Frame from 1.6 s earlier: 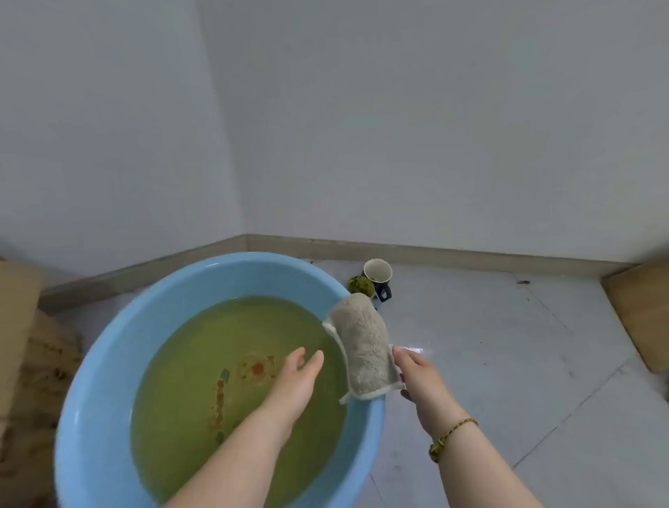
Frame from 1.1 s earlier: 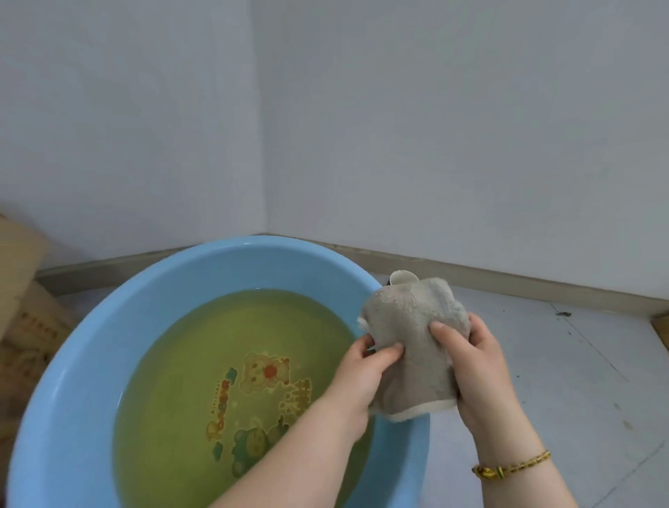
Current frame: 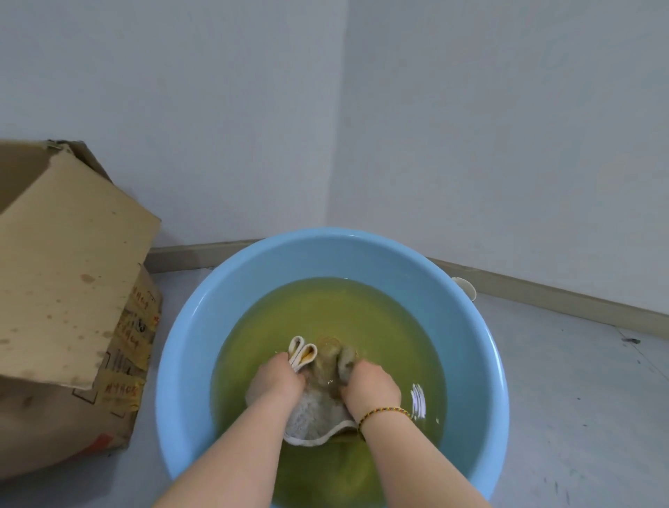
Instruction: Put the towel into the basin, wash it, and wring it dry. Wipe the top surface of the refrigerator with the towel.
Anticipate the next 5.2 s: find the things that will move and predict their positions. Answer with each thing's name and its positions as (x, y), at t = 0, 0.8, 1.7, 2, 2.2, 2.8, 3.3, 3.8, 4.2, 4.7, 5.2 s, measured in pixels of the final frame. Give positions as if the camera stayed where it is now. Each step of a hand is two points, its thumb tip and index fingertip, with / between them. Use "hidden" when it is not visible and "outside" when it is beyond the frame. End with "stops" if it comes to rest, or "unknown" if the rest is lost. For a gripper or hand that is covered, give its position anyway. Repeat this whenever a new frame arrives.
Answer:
gray towel with white trim: (321, 393) (323, 330) (352, 362) (350, 332) (333, 351) (319, 365) (320, 370) (368, 262) hidden hidden hidden
left hand: (302, 364)/(297, 368) (294, 280)/(332, 297) (332, 342)/(345, 332) (344, 352)/(325, 280) (333, 304)/(339, 322) (321, 338)/(313, 323) (323, 343)/(310, 324) (351, 226)/(374, 234) unknown
right hand: (354, 377)/(353, 372) (321, 373)/(345, 294) (357, 382)/(360, 379) (352, 357)/(369, 356) (365, 358)/(358, 347) (309, 413)/(323, 398) (314, 420)/(333, 404) (341, 292)/(354, 261) unknown

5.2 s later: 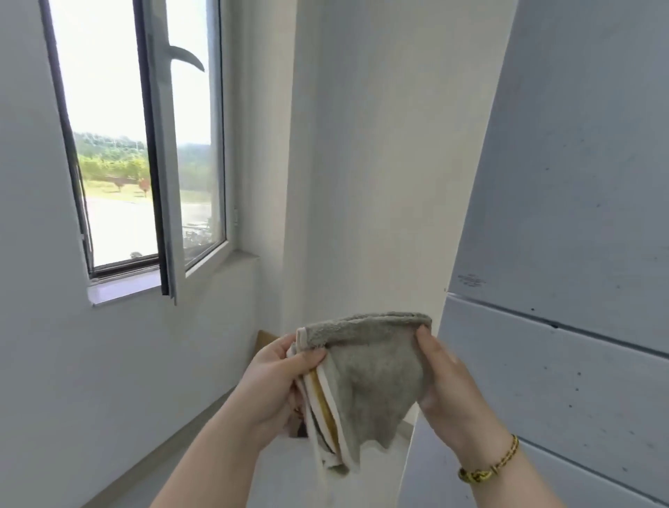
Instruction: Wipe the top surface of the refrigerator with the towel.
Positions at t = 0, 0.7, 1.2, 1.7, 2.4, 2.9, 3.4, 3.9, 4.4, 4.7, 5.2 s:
gray towel with white trim: (363, 382) (533, 304) (621, 90) (576, 28) outside outside outside outside (546, 8) (521, 42) (532, 41)
left hand: (332, 356)/(335, 343) (508, 254)/(532, 270) (521, 126)/(533, 107) (521, 111)/(494, 77) (510, 119)/(491, 88) unknown
right hand: (404, 320)/(374, 328) (505, 297)/(532, 272) (630, 88)/(643, 65) (562, 66)/(573, 42) outside outside outside outside (561, 7)/outside (536, 49)/(515, 46) (546, 51)/(526, 43)

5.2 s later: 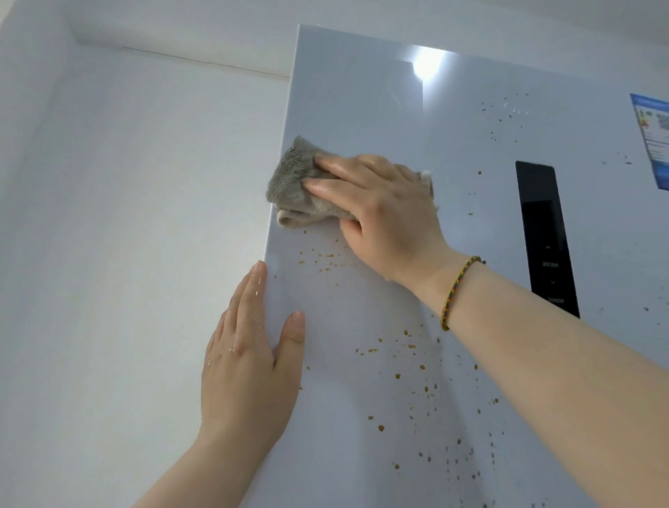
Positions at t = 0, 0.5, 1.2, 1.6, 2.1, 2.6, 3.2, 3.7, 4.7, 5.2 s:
gray towel with white trim: (316, 186) (414, 106) (520, 88) (507, 104) (538, 101) (547, 105) (603, 168) (631, 142) outside outside
left hand: (304, 322)/(256, 244) (366, 287)/(339, 242) (523, 283)/(451, 199) (477, 274)/(423, 237) (473, 270)/(426, 233) (477, 276)/(427, 235) (517, 284)/(445, 203) (584, 288)/(509, 234) outside/(587, 272) (658, 311)/(586, 270)
right hand: (340, 205)/(307, 189) (437, 111)/(404, 83) (541, 100)/(512, 72) (532, 112)/(499, 85) (561, 109)/(533, 76) (569, 114)/(542, 83) (613, 184)/(592, 152) (658, 149)/(633, 119) outside/(651, 189) outside

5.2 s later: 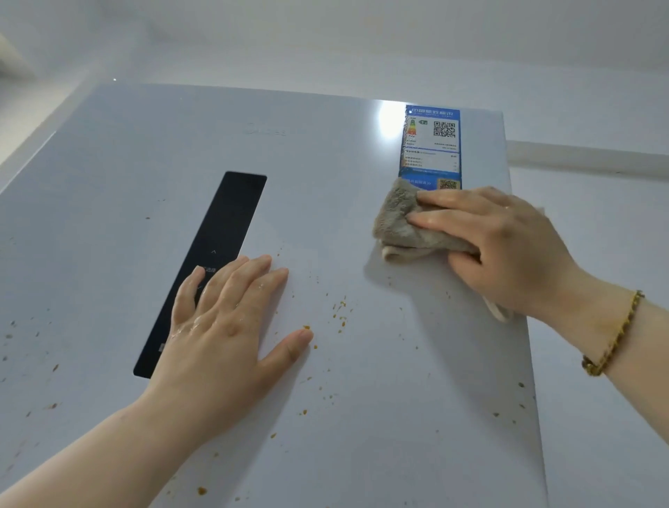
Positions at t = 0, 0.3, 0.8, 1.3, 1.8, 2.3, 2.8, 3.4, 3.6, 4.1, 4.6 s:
gray towel with white trim: (429, 224) (452, 186) (428, 241) (409, 272) (396, 289) (376, 230) (265, 271) (306, 256) (219, 342) (202, 374) (181, 424)
left hand: (310, 327)/(286, 282) (312, 329)/(288, 276) (314, 313)/(287, 281) (315, 323)/(288, 274) (303, 336)/(284, 245) (120, 329)/(149, 245) (64, 344)/(112, 252) (79, 341)/(116, 259) (76, 342)/(115, 259) (61, 341)/(114, 260) (58, 313)/(122, 267)
right hand: (447, 237)/(411, 216) (471, 206)/(442, 171) (451, 264)/(416, 229) (429, 295)/(397, 256) (418, 312)/(386, 275) (391, 250)/(381, 215) (283, 289)/(268, 260) (316, 282)/(305, 244) (244, 358)/(217, 323) (225, 379)/(205, 352) (199, 420)/(176, 406)

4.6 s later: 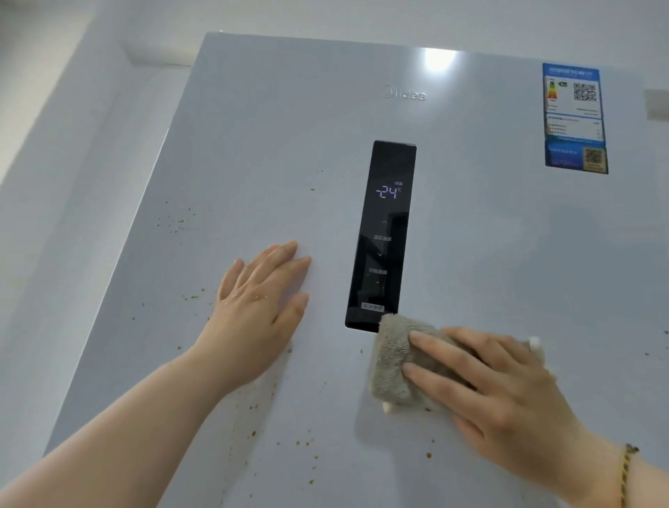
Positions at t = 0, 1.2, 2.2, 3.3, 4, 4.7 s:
gray towel with white trim: (423, 363) (250, 210) (156, 239) (190, 296) (260, 338) (273, 411)
left hand: (305, 280)/(313, 237) (101, 290)/(104, 247) (70, 329)/(93, 307) (58, 337)/(88, 321) (93, 356)/(107, 313) (163, 357)/(135, 295)
right hand: (446, 361)/(407, 350) (254, 235)/(250, 210) (169, 250)/(156, 247) (199, 304)/(190, 290) (276, 356)/(249, 329) (298, 411)/(266, 396)

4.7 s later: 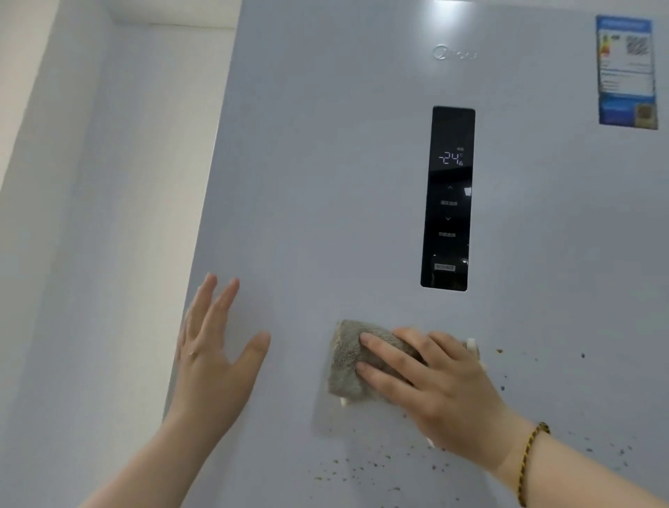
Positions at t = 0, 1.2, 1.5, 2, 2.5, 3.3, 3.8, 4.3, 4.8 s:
gray towel with white trim: (374, 360) (461, 390) (538, 299) (547, 376) (600, 356) outside outside (574, 452) (509, 475)
left hand: (265, 322)/(237, 270) (367, 310)/(330, 268) (420, 326)/(389, 294) (436, 326)/(392, 298) (533, 358)/(504, 320) (546, 359)/(499, 322) (536, 369)/(509, 329) (416, 390)/(372, 349) (351, 392)/(319, 337)
right hand: (400, 358)/(362, 349) (476, 383)/(441, 384) (564, 299)/(527, 285) (567, 371)/(529, 363) (622, 358)/(585, 345) outside outside (599, 453)/(560, 432) (525, 475)/(488, 458)

